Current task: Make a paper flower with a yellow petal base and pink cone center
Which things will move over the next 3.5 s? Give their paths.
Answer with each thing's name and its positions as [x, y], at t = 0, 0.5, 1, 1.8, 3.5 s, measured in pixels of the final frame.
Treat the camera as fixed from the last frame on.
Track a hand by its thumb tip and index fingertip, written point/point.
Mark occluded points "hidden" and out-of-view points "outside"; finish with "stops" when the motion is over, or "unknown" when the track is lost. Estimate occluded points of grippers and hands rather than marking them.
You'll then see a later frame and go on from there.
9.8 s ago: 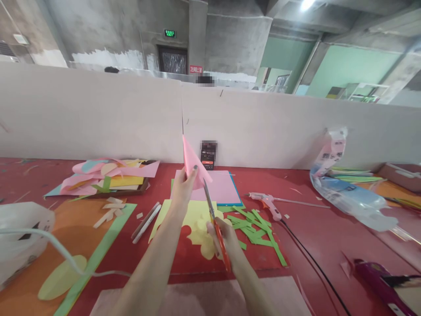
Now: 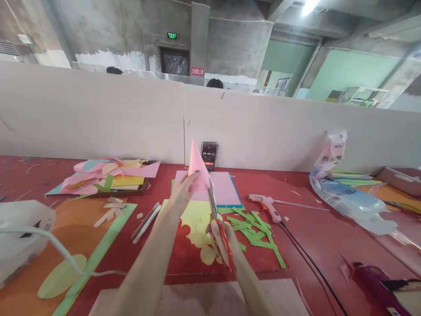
pink paper cone: [198, 169] [198, 169] [200, 170] [186, 171] [194, 170]
left hand: [197, 172]/[200, 168] [198, 172]/[200, 169] [199, 172]/[202, 169] [188, 168]/[189, 165] [199, 171]/[197, 169]

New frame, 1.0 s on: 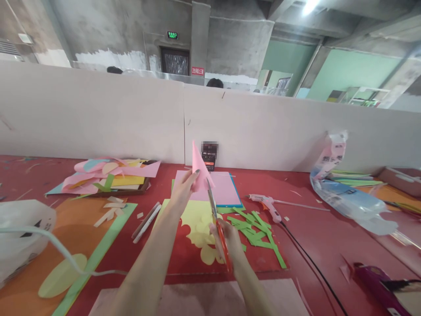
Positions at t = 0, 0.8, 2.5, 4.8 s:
pink paper cone: [200, 169] [186, 171] [194, 170] [197, 170]
left hand: [199, 172]/[202, 169] [188, 167]/[189, 165] [200, 171]/[198, 169] [200, 171]/[199, 167]

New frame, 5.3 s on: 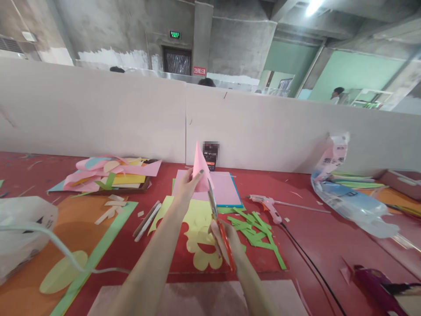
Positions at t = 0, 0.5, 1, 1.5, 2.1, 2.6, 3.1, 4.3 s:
pink paper cone: [201, 169] [200, 170] [199, 170] [199, 170] [198, 170] [198, 170] [198, 171] [190, 176]
right hand: [210, 223]/[210, 234] [209, 225]/[213, 236] [205, 230]/[214, 236] [204, 231]/[214, 236] [206, 226]/[213, 236] stops

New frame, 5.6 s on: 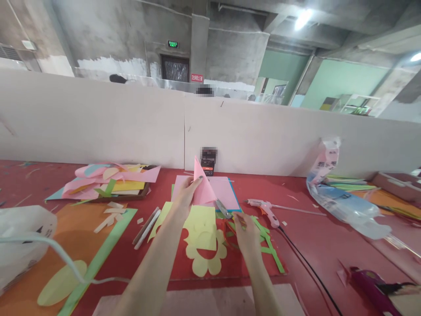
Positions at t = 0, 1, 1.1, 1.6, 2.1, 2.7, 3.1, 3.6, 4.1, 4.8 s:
pink paper cone: [203, 185] [219, 191] [223, 190] [225, 185] [225, 194] [225, 189] [226, 184] [225, 182] [228, 185] [228, 180]
left hand: [203, 177]/[202, 178] [210, 186]/[216, 178] [207, 187]/[217, 181] [217, 192]/[225, 193] [218, 191]/[225, 189] [223, 195]/[227, 195] [224, 198]/[226, 201] [221, 199]/[223, 205] [215, 187]/[217, 191] [219, 184]/[218, 188]
right hand: [238, 216]/[234, 214] [221, 178]/[215, 179] [228, 176]/[222, 176] [229, 176]/[222, 177] [222, 181]/[221, 182] [224, 180]/[222, 180] [222, 182]/[223, 177] [220, 185]/[222, 177] [228, 178]/[228, 175] [232, 176]/[231, 167]

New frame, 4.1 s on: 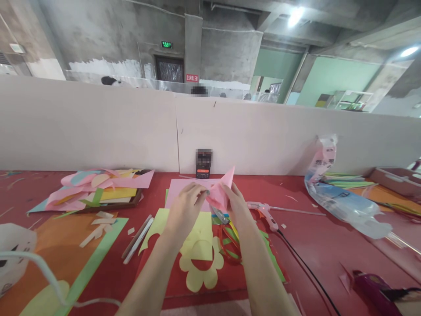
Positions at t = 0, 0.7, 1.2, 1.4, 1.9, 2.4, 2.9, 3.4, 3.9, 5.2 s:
pink paper cone: [222, 190] [222, 185] [223, 185] [223, 185] [221, 185] [220, 185] [222, 183] [221, 183] [220, 181] [220, 178]
left hand: [207, 193]/[210, 197] [212, 190]/[212, 194] [220, 198]/[220, 198] [220, 196]/[220, 197] [214, 195]/[214, 200] [214, 194]/[214, 199] [213, 193]/[213, 198] [214, 191]/[214, 198] [212, 191]/[213, 195] [209, 193]/[207, 198]
right hand: [222, 183]/[222, 179] [225, 180]/[226, 171] [224, 181]/[224, 175] [224, 181]/[225, 175] [218, 184]/[221, 178] [218, 183]/[221, 181] [219, 184]/[223, 178] [219, 184]/[223, 175] [215, 190]/[220, 176] [214, 191]/[220, 174]

